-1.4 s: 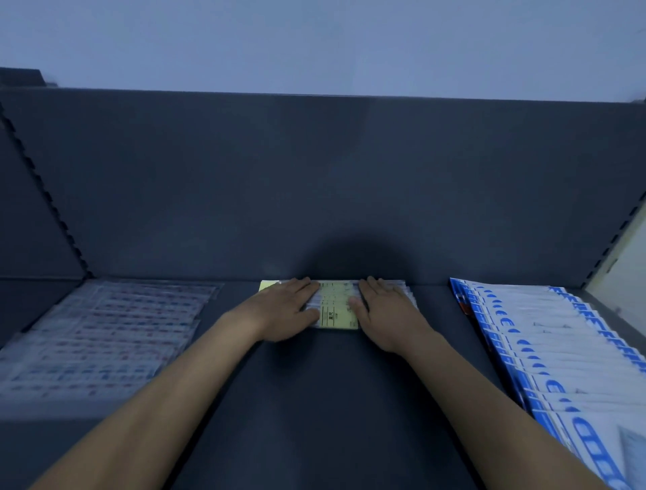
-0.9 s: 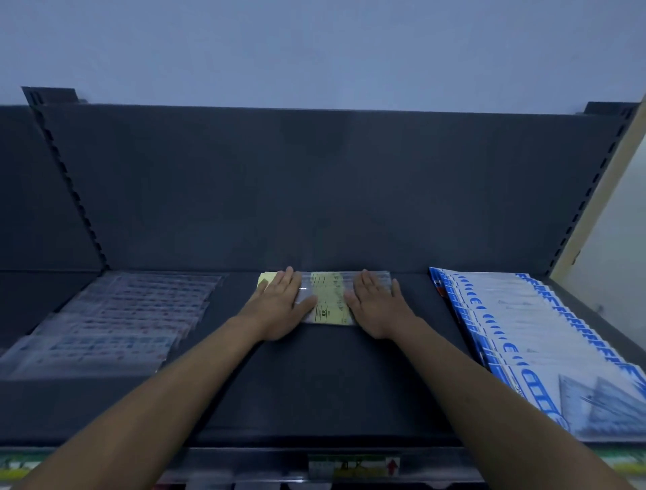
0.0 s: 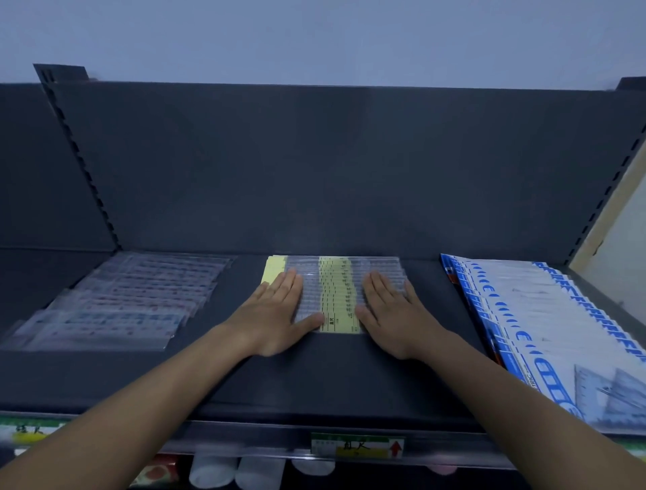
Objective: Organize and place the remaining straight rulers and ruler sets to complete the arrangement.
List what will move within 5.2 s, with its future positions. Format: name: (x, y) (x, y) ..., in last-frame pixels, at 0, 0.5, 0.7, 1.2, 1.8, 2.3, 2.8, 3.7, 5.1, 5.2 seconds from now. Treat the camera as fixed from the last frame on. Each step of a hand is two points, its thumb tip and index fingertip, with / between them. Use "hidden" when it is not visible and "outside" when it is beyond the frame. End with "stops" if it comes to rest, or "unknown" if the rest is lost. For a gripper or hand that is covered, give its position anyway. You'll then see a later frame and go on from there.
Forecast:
bunch of yellow-labeled packaged rulers: (335, 294) (339, 301) (336, 307) (335, 310) (335, 312) (336, 313) (345, 305) stops
bunch of clear packaged rulers: (129, 300) (129, 300) (129, 300) (129, 300) (129, 300) (129, 300) (129, 300) (154, 292) (154, 274) (152, 268)
left hand: (321, 317)/(299, 273) (326, 277)/(302, 245) (323, 282)/(304, 252) (311, 294)/(295, 260) (319, 345)/(308, 281) (318, 359)/(304, 291) (230, 309)/(224, 306) (93, 320)/(154, 245) (106, 291)/(118, 266) (109, 282)/(117, 261)
right hand: (358, 306)/(366, 274) (355, 277)/(375, 249) (352, 281)/(378, 256) (358, 303)/(377, 268) (354, 331)/(373, 283) (352, 353)/(367, 295) (261, 335)/(267, 314) (145, 324)/(194, 246) (159, 293)/(173, 261) (161, 286)/(172, 255)

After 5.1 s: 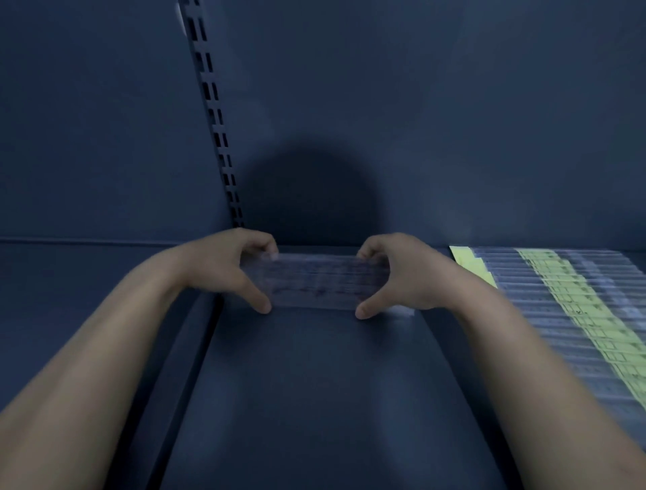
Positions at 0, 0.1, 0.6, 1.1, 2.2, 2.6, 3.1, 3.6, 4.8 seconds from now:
bunch of clear packaged rulers: (321, 283) (318, 275) (327, 259) (326, 259) (326, 265) (330, 276) (322, 298) (324, 315) (341, 323)
left hand: (275, 313)/(278, 274) (274, 299)/(277, 269) (281, 277)/(292, 246) (275, 278)/(286, 251) (292, 263)/(288, 231) (325, 268)/(322, 237) (326, 310)/(312, 262) (329, 339)/(306, 274) (344, 277)/(339, 245)
right hand: (353, 316)/(354, 267) (352, 304)/(352, 258) (372, 288)/(366, 253) (385, 283)/(367, 251) (370, 251)/(366, 235) (344, 265)/(357, 235) (343, 298)/(356, 260) (347, 328)/(367, 276) (380, 287)/(396, 251)

